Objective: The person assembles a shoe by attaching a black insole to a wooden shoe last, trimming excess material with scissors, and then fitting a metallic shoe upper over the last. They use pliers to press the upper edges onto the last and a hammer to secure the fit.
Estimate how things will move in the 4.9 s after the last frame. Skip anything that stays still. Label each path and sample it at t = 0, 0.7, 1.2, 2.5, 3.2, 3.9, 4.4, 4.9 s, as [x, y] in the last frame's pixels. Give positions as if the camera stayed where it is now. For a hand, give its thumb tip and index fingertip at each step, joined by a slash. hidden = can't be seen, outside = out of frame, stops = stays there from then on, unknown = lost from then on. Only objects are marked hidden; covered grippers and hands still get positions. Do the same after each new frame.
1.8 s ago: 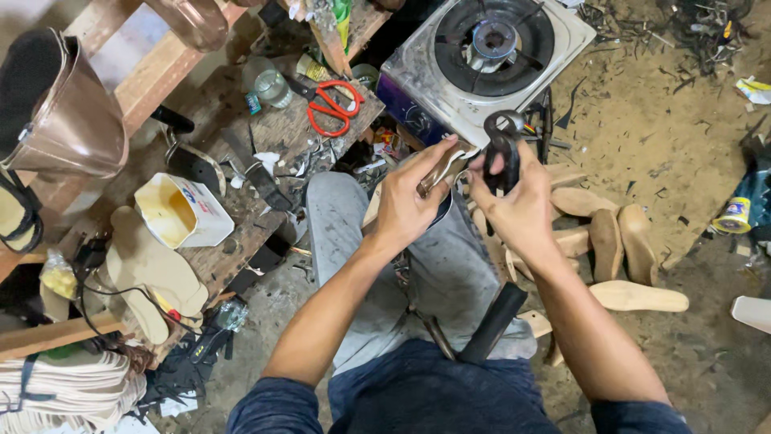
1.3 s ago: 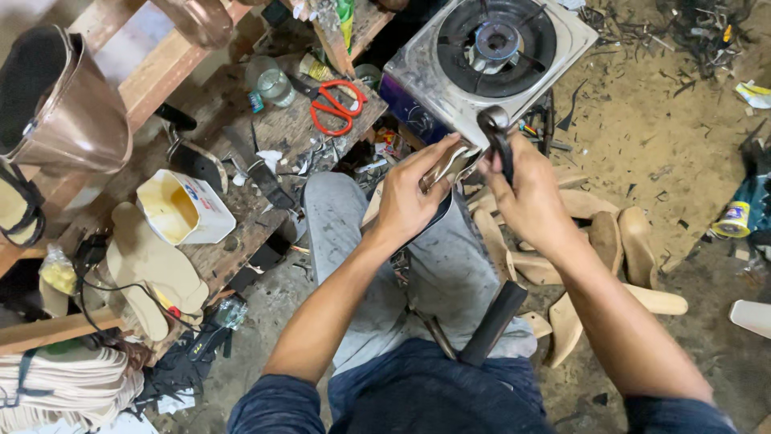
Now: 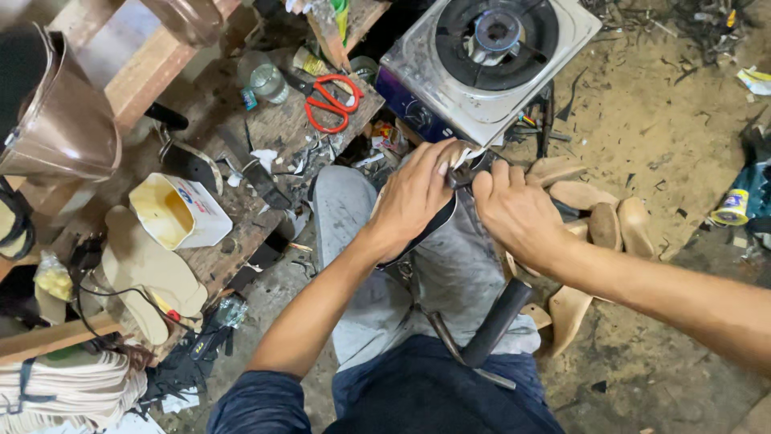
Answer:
metallic bronze shoe on a wooden last: [443, 193] [450, 208] [445, 211] [427, 225] [426, 227] [416, 234] [417, 246] [418, 247]
black-handled pincer pliers: [479, 171] [487, 178] [483, 180] [470, 193] [448, 262] [415, 347] stops
cobbler's hammer with black grip: [490, 330] [490, 330] [490, 330] [490, 330] [490, 330] [542, 289] [455, 202] [535, 223]
left hand: [444, 174]/[451, 142] [456, 170]/[463, 151] [451, 171]/[461, 150] [445, 173]/[460, 155] [440, 182]/[456, 148] [416, 185]/[423, 163] [421, 196]/[423, 161] [424, 203]/[414, 171]
right hand: [494, 197]/[497, 186] [503, 204]/[512, 190] [492, 203]/[505, 190] [469, 212]/[473, 198] [456, 299]/[459, 283] [578, 305]/[561, 283] [450, 229]/[452, 210] [457, 221]/[455, 205]

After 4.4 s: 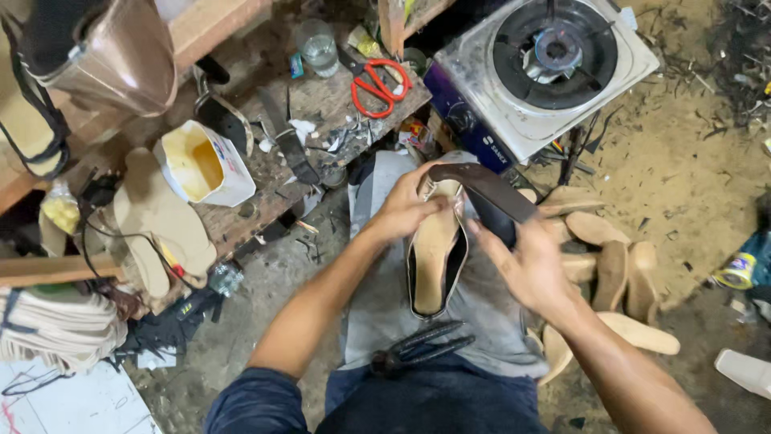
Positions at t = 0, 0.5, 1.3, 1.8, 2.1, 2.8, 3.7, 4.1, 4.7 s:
cobbler's hammer with black grip: [494, 211] [576, 247] [487, 203] [513, 246] [485, 255] [493, 252] [493, 211] [525, 218] [519, 233]
left hand: [450, 198]/[460, 164] [452, 206]/[448, 173] [447, 201]/[451, 171] [408, 164]/[465, 178] [405, 162]/[461, 177] [405, 166]/[462, 182] [452, 216]/[457, 182] [449, 215]/[454, 185] [453, 228]/[453, 199]
right hand: [481, 237]/[487, 218] [492, 230]/[492, 214] [476, 225]/[485, 213] [482, 254]/[489, 245] [474, 269]/[482, 254] [473, 259]/[481, 246] [479, 246]/[487, 228] [490, 234]/[489, 238] [495, 246]/[503, 238]

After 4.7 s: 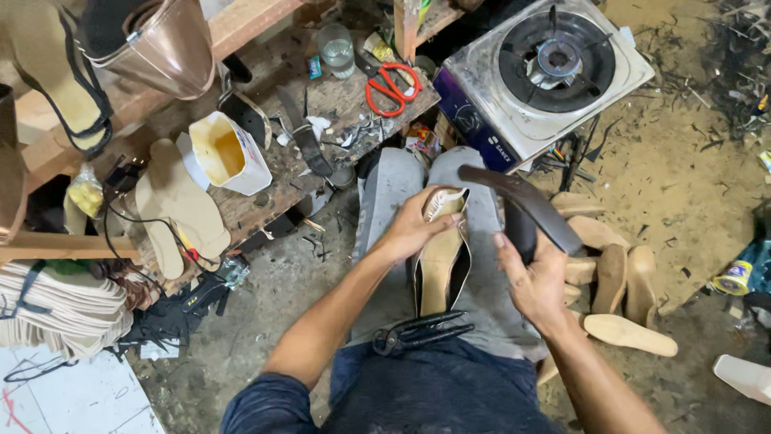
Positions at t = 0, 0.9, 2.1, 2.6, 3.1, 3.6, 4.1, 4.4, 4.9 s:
metallic bronze shoe on a wooden last: [441, 253] [434, 163] [478, 225] [601, 44] [609, 26] [479, 164] [402, 218] [404, 197] [437, 248]
black-handled pincer pliers: [422, 333] [422, 333] [422, 333] [422, 333] [422, 333] [422, 333] [422, 333] [394, 341] [515, 248]
cobbler's hammer with black grip: [522, 217] [544, 233] [494, 336] stops
left hand: [458, 221]/[459, 194] [457, 173]/[460, 125] [441, 154]/[488, 133] [420, 229]/[432, 215] [414, 228]/[424, 212] [437, 185]/[447, 165] [382, 175]/[384, 142] [391, 163]/[380, 139] [441, 229]/[431, 193]
right hand: [499, 234]/[506, 228] [496, 233]/[504, 236] [534, 257]/[476, 226] [606, 91]/[615, 45] [631, 60]/[607, 37] [475, 228]/[507, 183] [444, 267]/[438, 267] [411, 341]/[406, 319] [479, 263]/[491, 255]

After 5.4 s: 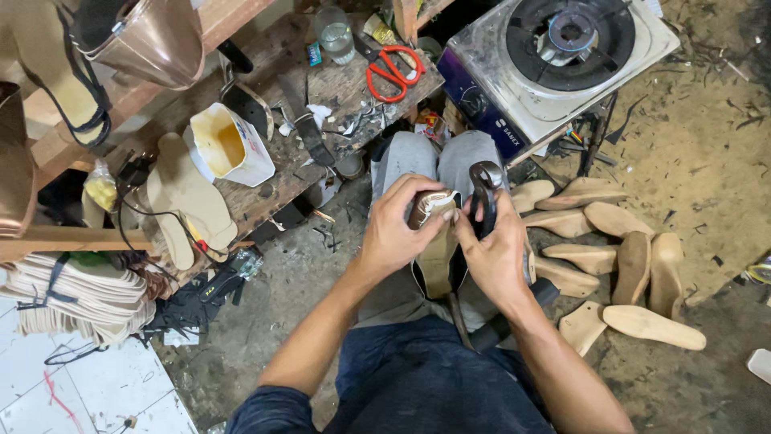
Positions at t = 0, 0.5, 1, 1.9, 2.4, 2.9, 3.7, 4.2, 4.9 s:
metallic bronze shoe on a wooden last: [437, 241] [435, 245] [420, 155] [413, 153] [426, 157] [405, 146] [422, 146] [437, 160] [426, 144]
black-handled pincer pliers: [485, 203] [477, 201] [497, 219] [448, 181] [486, 158] [470, 154] [483, 88] [485, 202] [455, 137]
left hand: [441, 211]/[436, 187] [440, 209]/[432, 193] [438, 169]/[437, 126] [428, 164]/[432, 118] [441, 165]/[439, 123] [410, 136]/[392, 101] [409, 149]/[409, 108] [424, 166]/[436, 118] [409, 137]/[431, 96]
right hand: [458, 214]/[474, 207] [455, 212]/[470, 208] [493, 233]/[490, 230] [440, 193]/[440, 204] [478, 193]/[486, 169] [467, 183]/[465, 165] [457, 136]/[475, 119] [488, 227]/[465, 205] [474, 187]/[483, 160]

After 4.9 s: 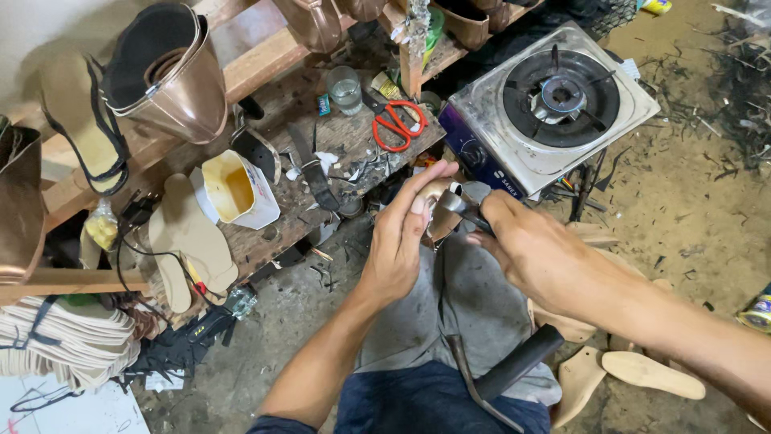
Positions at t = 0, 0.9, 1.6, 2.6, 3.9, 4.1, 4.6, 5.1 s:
metallic bronze shoe on a wooden last: [438, 207] [437, 206] [437, 211] [446, 209] [428, 217] [436, 223] [431, 221] [429, 224]
black-handled pincer pliers: [472, 211] [467, 210] [469, 212] [493, 192] [446, 241] [463, 233] [444, 237] [433, 252]
left hand: [423, 202]/[443, 163] [420, 204]/[437, 163] [431, 203]/[433, 140] [432, 209]/[434, 139] [416, 221]/[414, 156] [415, 225]/[422, 159] [413, 219]/[414, 157] [413, 222]/[410, 165]
right hand: [482, 247]/[491, 222] [499, 240]/[496, 216] [497, 244]/[491, 221] [456, 210]/[480, 187] [448, 251]/[459, 231] [484, 267]/[476, 244] [460, 259]/[461, 245] [443, 266]/[453, 253]

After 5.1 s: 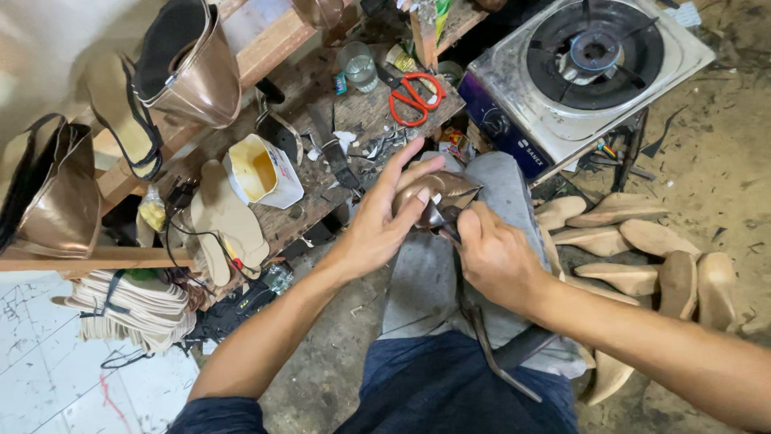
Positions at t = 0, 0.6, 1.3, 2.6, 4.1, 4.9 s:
metallic bronze shoe on a wooden last: [438, 195] [437, 196] [438, 200] [416, 198] [458, 249] [458, 251]
black-handled pincer pliers: [446, 224] [438, 232] [443, 242] [432, 345] [438, 342] [438, 342]
cobbler's hammer with black grip: [516, 351] [516, 351] [516, 351] [516, 351] [580, 286] [504, 233]
left hand: [422, 194]/[417, 136] [417, 205]/[413, 148] [409, 220]/[410, 160] [398, 208]/[409, 156] [445, 156]/[481, 188] [447, 162]/[481, 186]
right hand: [457, 237]/[465, 224] [453, 247]/[457, 229] [454, 255]/[460, 239] [462, 343]/[453, 311] [497, 253]/[505, 242] [493, 257]/[498, 259]

